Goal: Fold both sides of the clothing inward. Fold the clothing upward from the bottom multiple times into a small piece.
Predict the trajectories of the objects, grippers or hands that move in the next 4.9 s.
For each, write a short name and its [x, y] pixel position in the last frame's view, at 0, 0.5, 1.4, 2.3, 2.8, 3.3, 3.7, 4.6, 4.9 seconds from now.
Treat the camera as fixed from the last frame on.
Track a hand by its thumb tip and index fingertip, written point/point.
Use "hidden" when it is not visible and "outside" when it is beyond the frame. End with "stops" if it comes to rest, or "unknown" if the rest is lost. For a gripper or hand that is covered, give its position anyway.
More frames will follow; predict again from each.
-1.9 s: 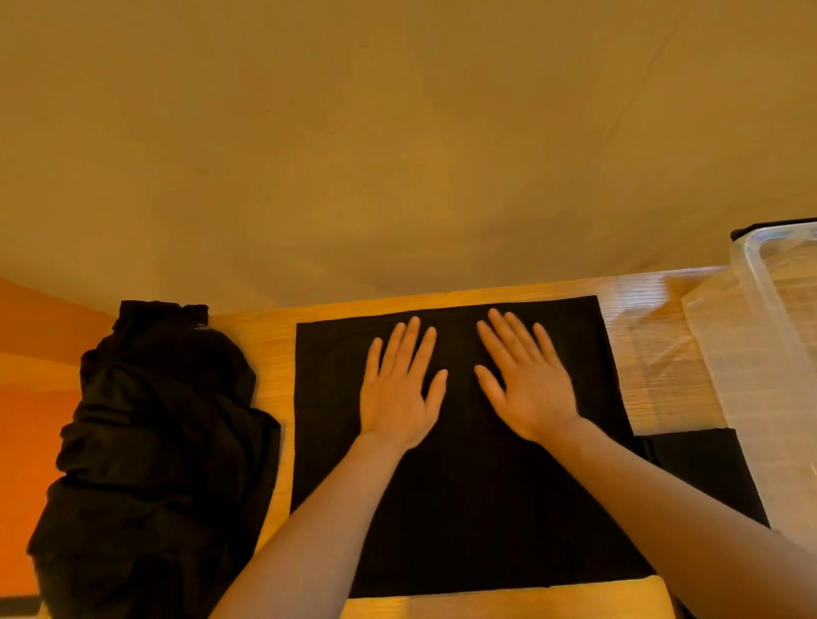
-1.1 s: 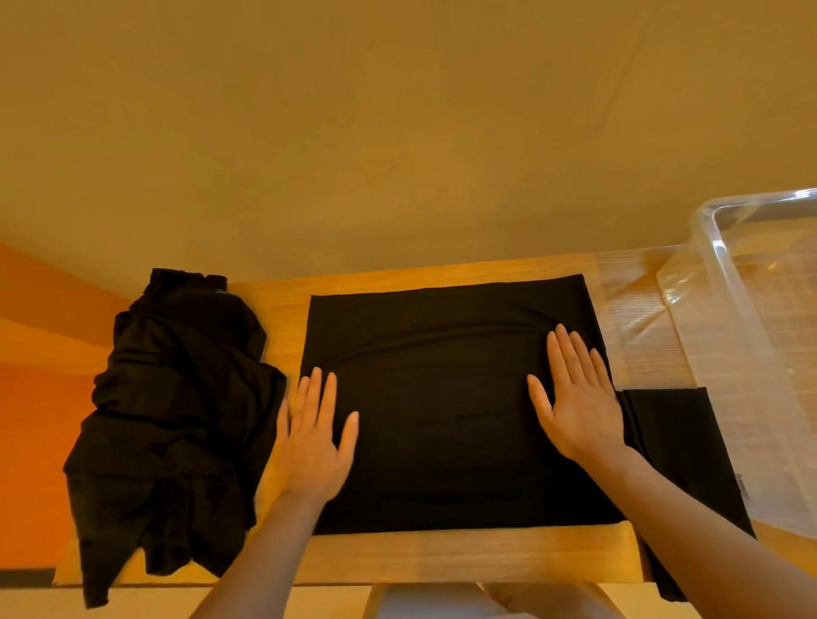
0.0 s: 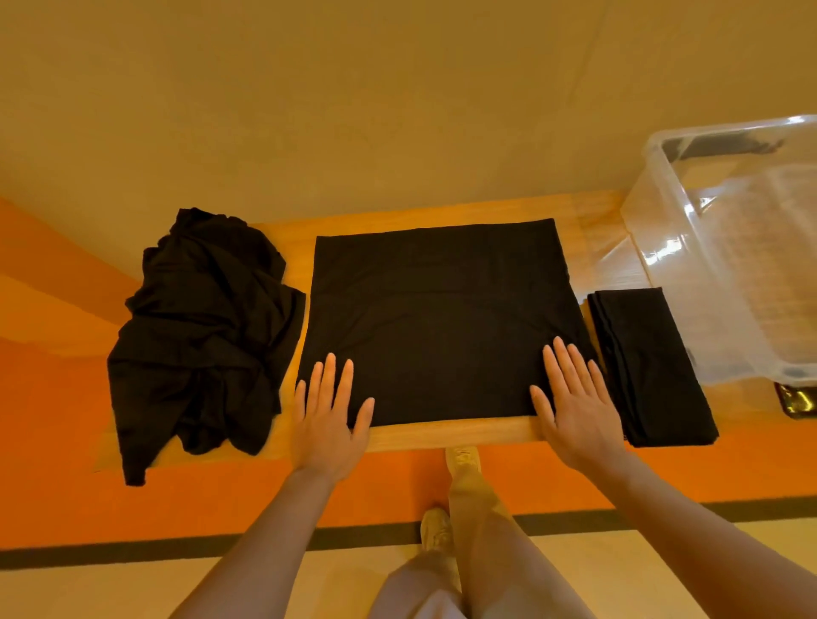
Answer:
black garment: [443, 324] [445, 344] [442, 359] [446, 323] [448, 251] [451, 237] [445, 231] [440, 241] [462, 249]
left hand: [366, 398]/[343, 362] [327, 465]/[321, 419] [272, 465]/[286, 429] [278, 306]/[278, 293] [297, 196]/[294, 197] [429, 225]/[428, 218] [457, 254]/[459, 238] [452, 262]/[459, 252] [459, 238]/[434, 237]
right hand: [534, 386]/[551, 348] [555, 443]/[563, 395] [622, 452]/[608, 418] [618, 292]/[613, 282] [586, 183]/[584, 185] [498, 218]/[493, 219] [470, 249]/[461, 242] [456, 260]/[449, 260] [454, 271]/[449, 260]

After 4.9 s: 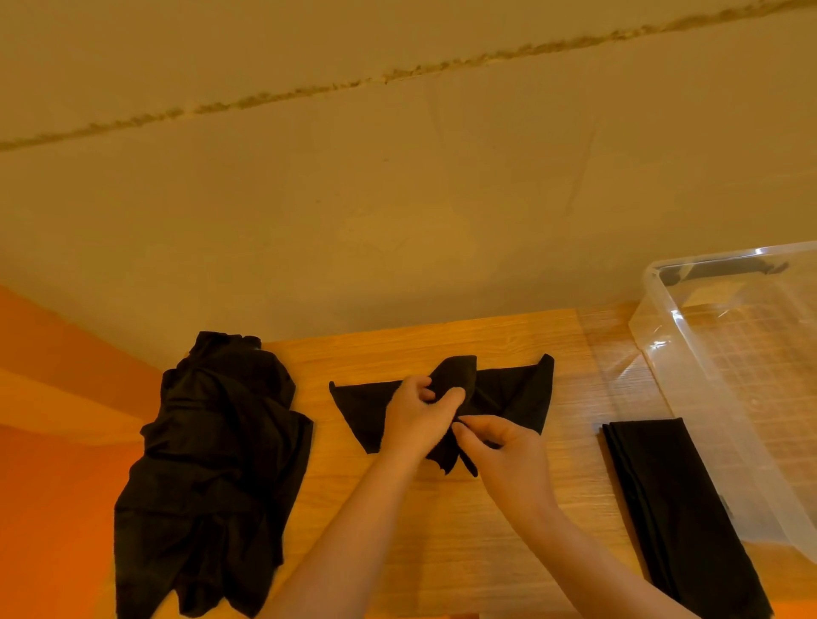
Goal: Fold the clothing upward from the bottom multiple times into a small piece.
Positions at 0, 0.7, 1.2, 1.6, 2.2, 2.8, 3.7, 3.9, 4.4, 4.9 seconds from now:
black garment: [465, 398] [452, 405] [455, 413] [459, 418] [455, 405] [452, 355] [439, 327] [424, 291] [433, 298] [419, 222]
left hand: [461, 385]/[437, 376] [432, 367]/[423, 366] [461, 413]/[447, 356] [474, 409]/[481, 382] [406, 353]/[414, 344] [383, 306]/[385, 300] [334, 260]/[343, 255] [310, 218]/[329, 215] [345, 235]/[327, 244] [329, 180]/[326, 176]
right hand: [456, 428]/[451, 415] [473, 428]/[466, 407] [471, 430]/[460, 414] [477, 431]/[469, 413] [532, 410]/[520, 389] [554, 294]/[558, 281] [538, 231]/[534, 222] [538, 198]/[531, 191] [541, 180]/[528, 181] [525, 144]/[512, 143]

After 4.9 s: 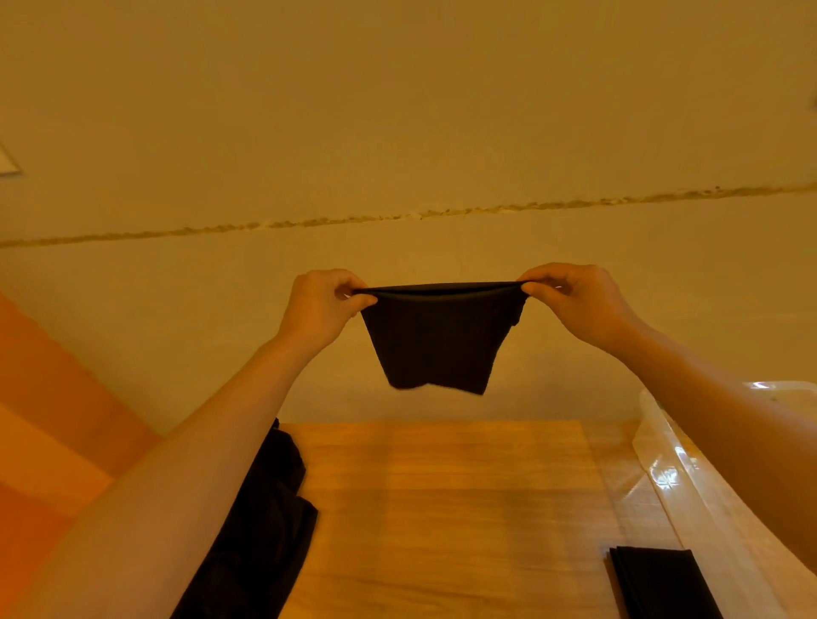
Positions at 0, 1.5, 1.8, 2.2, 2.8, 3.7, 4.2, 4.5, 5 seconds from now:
black garment: [440, 334] [444, 583] [445, 606] [444, 610] [451, 591] [450, 588] [447, 592] [452, 594] [461, 610]
left hand: [372, 296]/[370, 293] outside/[429, 596] outside/[391, 602] [430, 556]/[427, 534] [448, 499]/[439, 465] [429, 587]/[420, 542] outside/[398, 591] outside outside
right hand: [529, 284]/[518, 282] outside/[448, 600] outside/[514, 603] [446, 574]/[449, 541] [453, 506]/[454, 472] [468, 593]/[477, 540] outside/[491, 592] outside outside

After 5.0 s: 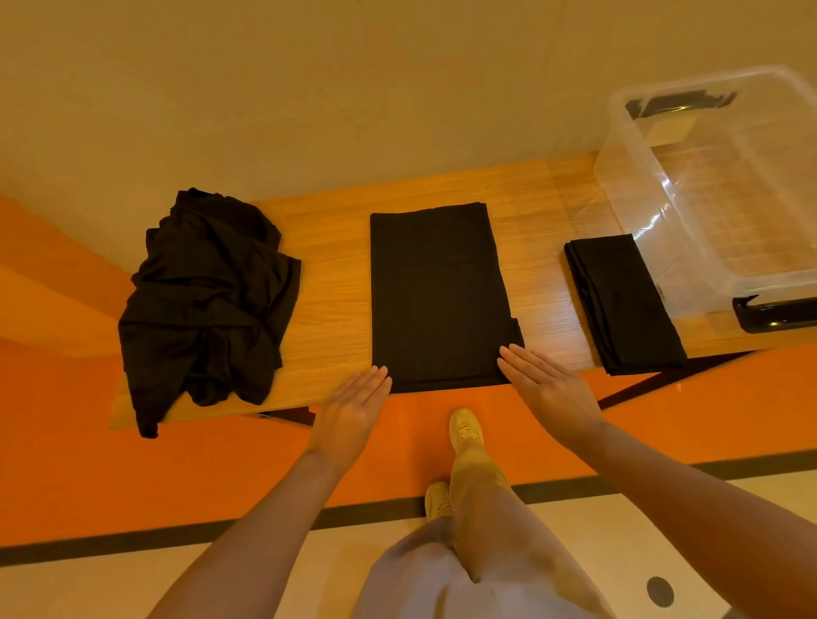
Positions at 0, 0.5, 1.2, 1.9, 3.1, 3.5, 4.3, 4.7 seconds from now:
black garment: [439, 300] [443, 311] [444, 299] [443, 297] [445, 304] [446, 307] [446, 308] [445, 325]
left hand: [362, 422]/[384, 386] [386, 398]/[390, 392] [375, 307]/[379, 301] [377, 291]/[367, 284] [397, 255]/[393, 228] [398, 253]/[393, 242] [383, 287]/[387, 274] [375, 362]/[386, 345]
right hand: [531, 397]/[503, 363] [518, 386]/[508, 369] [518, 300]/[511, 298] [510, 283]/[521, 280] [481, 250]/[475, 221] [480, 241]/[482, 234] [499, 274]/[491, 262] [512, 350]/[500, 336]

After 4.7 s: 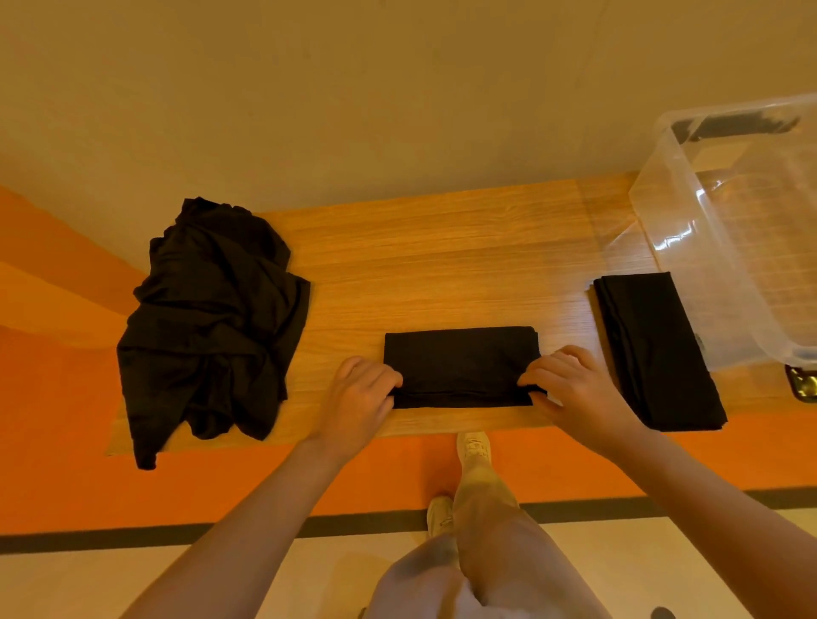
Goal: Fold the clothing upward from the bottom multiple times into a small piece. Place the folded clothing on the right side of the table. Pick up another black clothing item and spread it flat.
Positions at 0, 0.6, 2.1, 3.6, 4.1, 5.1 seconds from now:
black garment: [462, 366] [464, 372] [512, 253] [601, 227] [588, 228] [588, 228]
left hand: [385, 402]/[397, 387] [446, 371]/[441, 342] [486, 261]/[488, 235] [567, 215]/[565, 208] [417, 272]/[415, 265] [276, 439]/[263, 412]
right hand: [533, 398]/[522, 383] [481, 366]/[480, 334] [500, 274]/[506, 255] [572, 217]/[590, 208] [455, 261]/[453, 251] [325, 412]/[301, 388]

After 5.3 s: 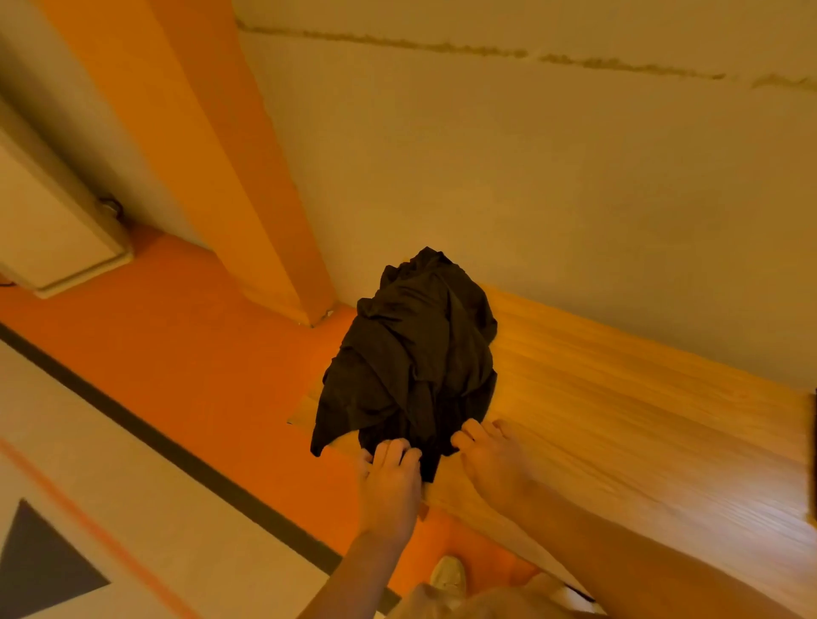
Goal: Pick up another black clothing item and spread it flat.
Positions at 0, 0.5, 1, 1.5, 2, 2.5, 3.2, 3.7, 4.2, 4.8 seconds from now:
crumpled black garment: [411, 370] [410, 373] [410, 375] [412, 379] [414, 384] [424, 401] [436, 376] [432, 378] [437, 381] [439, 395]
left hand: [419, 485]/[420, 464] [425, 485]/[425, 473] [448, 440]/[445, 435] [448, 436]/[437, 412] [311, 367]/[316, 364] [461, 397]/[465, 360] [378, 338]/[388, 322] [376, 329]/[386, 312] [393, 359]/[393, 332] [464, 341]/[463, 324]
right hand: [480, 492]/[464, 462] [481, 507]/[476, 484] [452, 450]/[445, 435] [458, 424]/[441, 414] [569, 359]/[555, 346] [444, 404]/[439, 369] [528, 323]/[506, 322] [483, 340]/[482, 343] [497, 322]/[495, 316] [474, 355]/[466, 333]

